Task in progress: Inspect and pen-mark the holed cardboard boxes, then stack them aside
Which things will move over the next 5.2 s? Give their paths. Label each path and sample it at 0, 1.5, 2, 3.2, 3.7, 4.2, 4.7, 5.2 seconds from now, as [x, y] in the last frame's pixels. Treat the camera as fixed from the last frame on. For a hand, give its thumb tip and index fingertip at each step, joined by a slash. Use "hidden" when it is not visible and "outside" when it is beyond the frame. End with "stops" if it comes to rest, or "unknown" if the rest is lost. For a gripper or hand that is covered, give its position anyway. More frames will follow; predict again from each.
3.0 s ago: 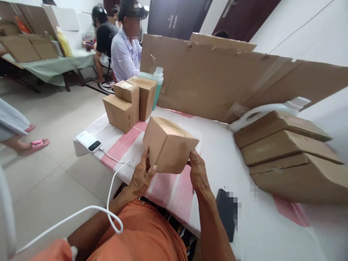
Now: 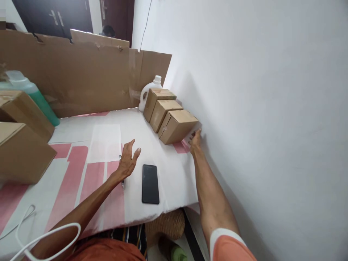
taped cardboard box with corner hole: hidden [145, 127] [55, 177] [10, 212] [1, 202] outside outside [1, 257]

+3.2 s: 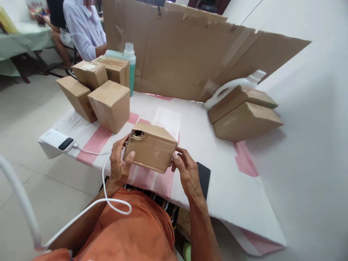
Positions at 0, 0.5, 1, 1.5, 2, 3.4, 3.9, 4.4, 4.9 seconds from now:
taped cardboard box with corner hole: [151, 147] [150, 139] [157, 156] [166, 172] [161, 171] [160, 168] [160, 169] [159, 168] [157, 168]
black and clear pen: [177, 163] [177, 163] [177, 163] [177, 163] [177, 163] [230, 173] [224, 172] [250, 168] [190, 156]
left hand: [133, 151]/[130, 136] [135, 134]/[130, 126] [149, 132]/[152, 129] [169, 149]/[176, 144] [166, 147]/[165, 142] [171, 166]/[165, 139] stops
right hand: [173, 153]/[170, 146] [168, 146]/[179, 130] [164, 178]/[174, 163] [190, 159]/[185, 149] [182, 156]/[176, 146] [202, 157]/[198, 156] [187, 157]/[184, 157] [206, 154]/[203, 159] [180, 161]/[179, 161]

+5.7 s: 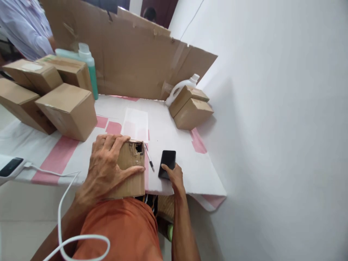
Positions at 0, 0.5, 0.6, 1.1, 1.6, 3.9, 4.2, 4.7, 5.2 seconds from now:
taped cardboard box with corner hole: [128, 170] [128, 170] [125, 167] [126, 168] [126, 170] [60, 129] [142, 106] [115, 158] [76, 146]
black smartphone: [167, 165] [169, 170] [156, 177] [135, 188] [165, 167] [164, 156] stops
left hand: [140, 163]/[130, 139] [137, 163]/[130, 141] [131, 160]/[130, 142] [120, 151]/[131, 144] [132, 160]/[128, 139] [21, 169]/outside [78, 170]/outside unknown
right hand: [162, 163]/[167, 164] [176, 167]/[156, 165] [173, 165]/[140, 172] [152, 167]/[118, 183] [177, 156]/[151, 158] [60, 162]/[78, 133] [129, 127]/[127, 120] [105, 146]/[104, 150] [84, 133]/[77, 158]

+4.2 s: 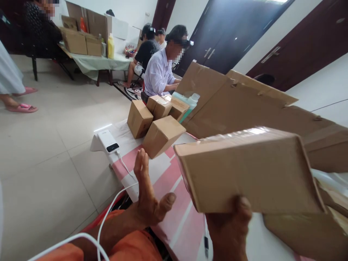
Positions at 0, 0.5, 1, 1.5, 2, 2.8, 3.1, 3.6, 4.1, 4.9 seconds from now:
taped cardboard box with corner hole: [247, 173] [182, 200] [155, 160] [140, 139] [140, 138] [137, 137] [141, 141] [137, 136] stops
taped cardboard box with corner hole: [310, 236] [310, 236] [310, 236] [310, 236] [310, 236] [310, 236] [310, 236] [310, 236] [310, 236] [228, 179]
right hand: [230, 191]/[218, 174] [198, 192]/[182, 187] [170, 157]/[149, 170] [163, 148]/[140, 161] [145, 144]/[163, 130] [139, 141]/[149, 122] [139, 142]/[154, 125] [219, 161]/[232, 154] outside [293, 199]/[261, 185]

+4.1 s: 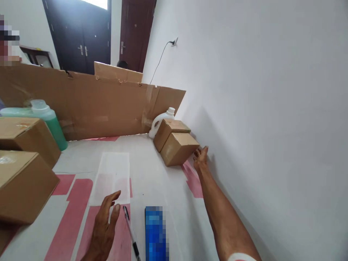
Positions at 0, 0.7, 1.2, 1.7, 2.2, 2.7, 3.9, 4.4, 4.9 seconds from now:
taped cardboard box with corner hole: [179, 149] [138, 157] [118, 173] [102, 201] [84, 198] [103, 212] outside outside outside
left hand: [117, 202]/[119, 192] [117, 168]/[113, 158] [59, 247]/[67, 197] outside/[48, 232] outside/[27, 246] outside/[17, 257] outside/[14, 238] outside outside
right hand: [206, 143]/[193, 143] [152, 153]/[142, 154] [128, 193]/[115, 182] [96, 250]/[101, 219] [96, 241]/[100, 218] outside outside outside outside

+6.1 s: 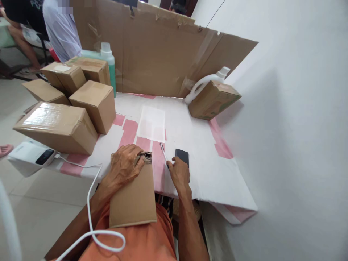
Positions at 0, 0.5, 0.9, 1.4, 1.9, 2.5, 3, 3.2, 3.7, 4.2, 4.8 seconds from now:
taped cardboard box with corner hole: [134, 191] [134, 191] [134, 191] [134, 190] [136, 190] [136, 190] [136, 189] [135, 189] [134, 190] [126, 195] [125, 196]
black and clear pen: [164, 154] [164, 156] [161, 155] [146, 163] [151, 152] [183, 145] [163, 153] [166, 157] stops
black smartphone: [183, 159] [183, 159] [183, 159] [183, 159] [183, 159] [183, 159] [183, 159] [180, 165] [179, 171] hidden hidden
left hand: [141, 157]/[144, 155] [140, 157]/[144, 155] [140, 159]/[140, 153] [143, 162]/[138, 153] [143, 161]/[138, 153] [142, 161]/[138, 154] [143, 160]/[138, 152] [142, 160]/[138, 152] [141, 159]/[138, 153] [134, 158]/[136, 156] [132, 158]/[136, 155]
right hand: [171, 162]/[172, 160] [174, 162]/[172, 160] [164, 163]/[166, 166] [158, 154]/[157, 153] [151, 152]/[150, 153] [172, 144]/[169, 148] [163, 156]/[167, 159] [177, 165]/[187, 164] [177, 168]/[178, 166] [161, 172]/[137, 173] [159, 167]/[140, 174]

